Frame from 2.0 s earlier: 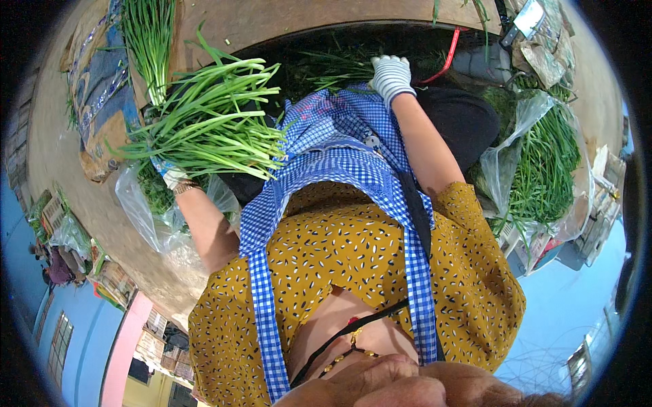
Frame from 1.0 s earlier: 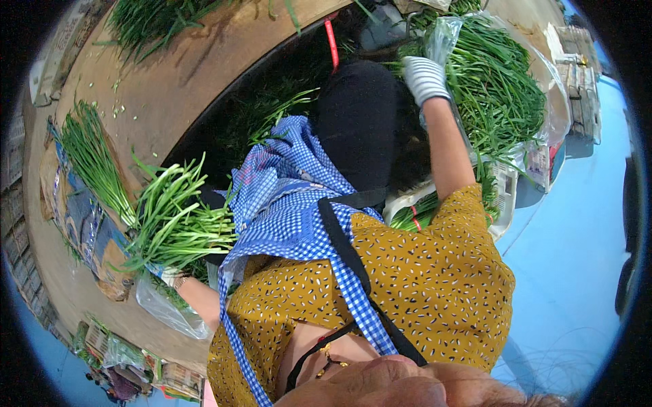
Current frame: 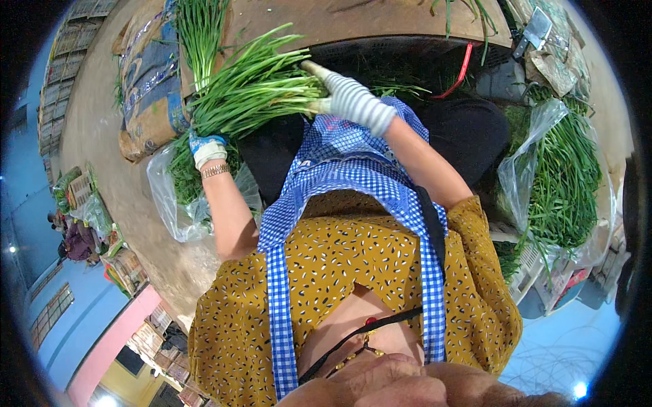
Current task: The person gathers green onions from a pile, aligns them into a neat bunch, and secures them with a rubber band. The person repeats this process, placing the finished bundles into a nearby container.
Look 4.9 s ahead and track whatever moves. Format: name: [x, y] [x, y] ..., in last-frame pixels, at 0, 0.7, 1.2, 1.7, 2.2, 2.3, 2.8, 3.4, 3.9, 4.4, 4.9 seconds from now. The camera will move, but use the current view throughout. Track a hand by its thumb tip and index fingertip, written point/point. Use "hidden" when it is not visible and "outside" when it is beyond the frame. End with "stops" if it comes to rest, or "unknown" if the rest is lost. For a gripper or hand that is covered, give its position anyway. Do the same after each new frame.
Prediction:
left hand: [198, 122]/[206, 112] [201, 117]/[208, 107] [191, 122]/[197, 107] [192, 122]/[199, 108] [196, 118]/[206, 102] [195, 119]/[205, 103] [190, 120]/[198, 102] [189, 124]/[197, 105] [185, 128]/[192, 107] stops
right hand: [307, 106]/[308, 66] [293, 75]/[302, 56] [345, 62]/[353, 70] [297, 106]/[304, 82] [364, 97]/[351, 88] [378, 90]/[360, 83] [304, 92]/[308, 75] [350, 99]/[351, 86] [330, 73]/[311, 82] [324, 89]/[316, 91] [392, 84]/[395, 76]

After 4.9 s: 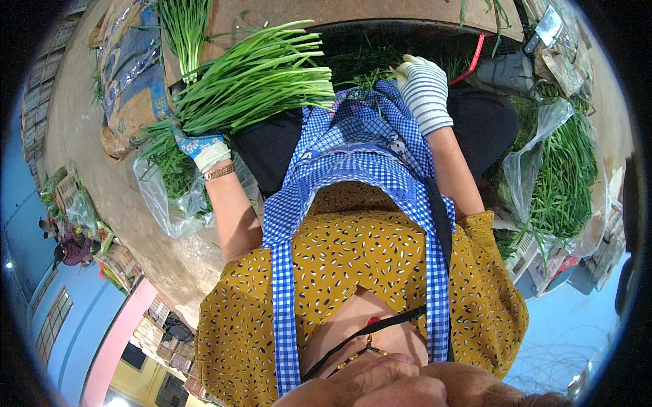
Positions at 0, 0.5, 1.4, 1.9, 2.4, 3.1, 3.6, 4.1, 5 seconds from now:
large bunch of green onions: [244, 86] [239, 90] [245, 90] [251, 95] [246, 95] [240, 99] [242, 102] [246, 111] [231, 131]
single long green onion leaf: hidden hidden hidden [347, 39] [373, 30] stops
left hand: [175, 117]/[181, 96] [171, 121]/[179, 99] [172, 121]/[180, 99] [181, 117]/[189, 98] [173, 119]/[183, 98] [174, 119]/[185, 101] [173, 118]/[183, 100] [185, 113]/[197, 102] [170, 110]/[185, 95]
right hand: [395, 72]/[398, 64] [316, 86]/[312, 81] [349, 74]/[350, 64] [382, 83]/[389, 80] [327, 91]/[333, 84] [366, 78]/[374, 74] [300, 89]/[308, 81] [361, 46]/[361, 35] [251, 109]/[258, 117]

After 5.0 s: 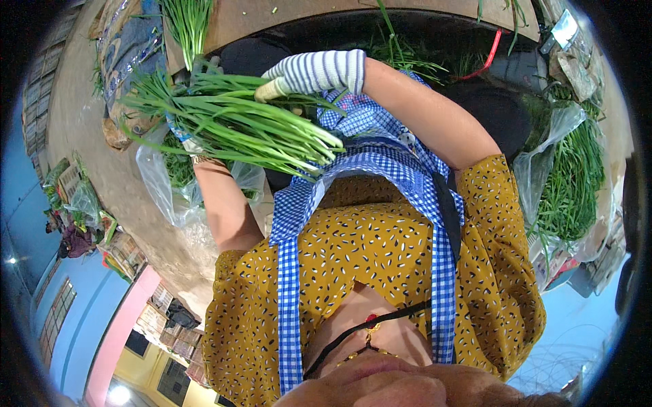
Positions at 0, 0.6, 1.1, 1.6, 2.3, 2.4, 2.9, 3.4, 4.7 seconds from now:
large bunch of green onions: [236, 120] [245, 115] [243, 93] [234, 72] [237, 69] [236, 65] [238, 59] stops
left hand: [175, 99]/[191, 85] [172, 104]/[184, 93] [169, 92]/[182, 78] [160, 96]/[169, 80] [177, 96]/[179, 81] [171, 101]/[174, 86] [177, 90]/[183, 75] [204, 97]/[197, 92] [204, 108]/[200, 111]
right hand: [257, 98]/[264, 106] [314, 85]/[316, 86] [330, 66]/[334, 61] [306, 83]/[307, 56] [336, 90]/[339, 80] [364, 97]/[366, 88] [301, 88]/[305, 76] [374, 77]/[378, 56] [325, 69]/[323, 69]

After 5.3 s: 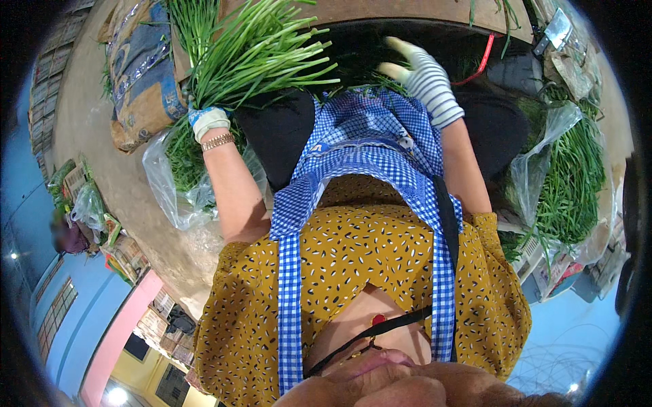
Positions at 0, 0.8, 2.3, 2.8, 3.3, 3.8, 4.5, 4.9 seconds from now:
large bunch of green onions: [247, 61] [252, 56] [265, 67] [263, 66] [265, 66] [262, 62] [264, 65] [260, 67]
left hand: [218, 106]/[215, 109] [221, 100]/[213, 94] [194, 80]/[201, 70] stops
right hand: [388, 67]/[392, 43] [329, 71]/[335, 63] [398, 64]/[404, 56] [324, 76]/[328, 64] [337, 75]/[337, 69] [333, 62]/[334, 45] [353, 95]/[352, 59] [405, 84]/[405, 69]

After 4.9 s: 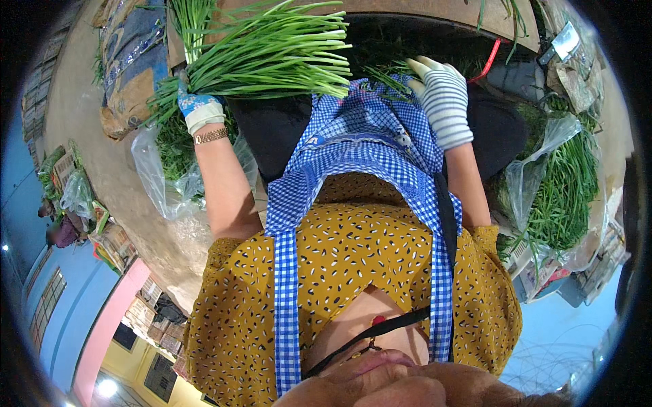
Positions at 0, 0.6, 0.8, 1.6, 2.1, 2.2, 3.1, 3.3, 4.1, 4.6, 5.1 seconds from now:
right hand: [406, 81]/[407, 66] [314, 69]/[315, 56] [316, 67]/[319, 61] [329, 77]/[324, 56] [312, 79]/[326, 64] [319, 81]/[330, 66] [333, 93]/[345, 86] [352, 90]/[360, 83] [392, 84]/[397, 79] [347, 37]/[344, 21] [496, 49]/[495, 47]

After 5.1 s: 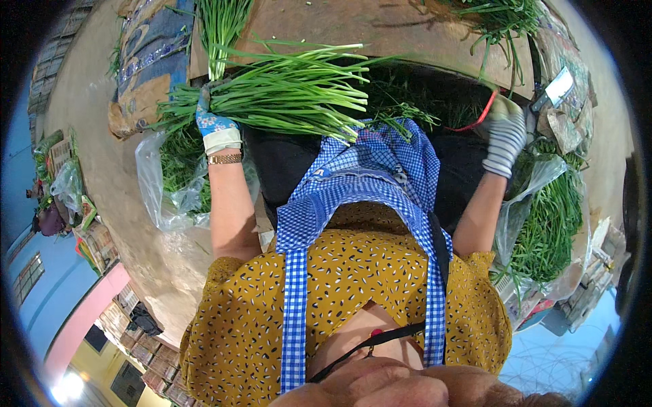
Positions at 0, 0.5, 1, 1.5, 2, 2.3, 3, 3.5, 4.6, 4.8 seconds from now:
large bunch of green onions: [275, 94] [274, 93] [262, 98] [265, 102] [265, 105] [266, 105] [269, 108] stops
few loose green onion stalks: hidden [356, 79] [441, 21] [429, 40] stops
left hand: [202, 93]/[213, 85] [202, 90]/[212, 82] [192, 107]/[203, 96] [187, 107]/[197, 97] [191, 106]/[202, 98] [191, 104]/[201, 98] [196, 104]/[204, 99] [196, 103]/[205, 102] [198, 103]/[205, 100] [201, 99]/[210, 95]
right hand: [490, 97]/[490, 94] [353, 88]/[358, 80] [453, 21]/[457, 15] [326, 98]/[325, 91] [400, 94]/[402, 81] [336, 93]/[337, 78] [335, 97]/[336, 93] [341, 86]/[336, 80] [324, 105]/[334, 102] [332, 106]/[339, 102]

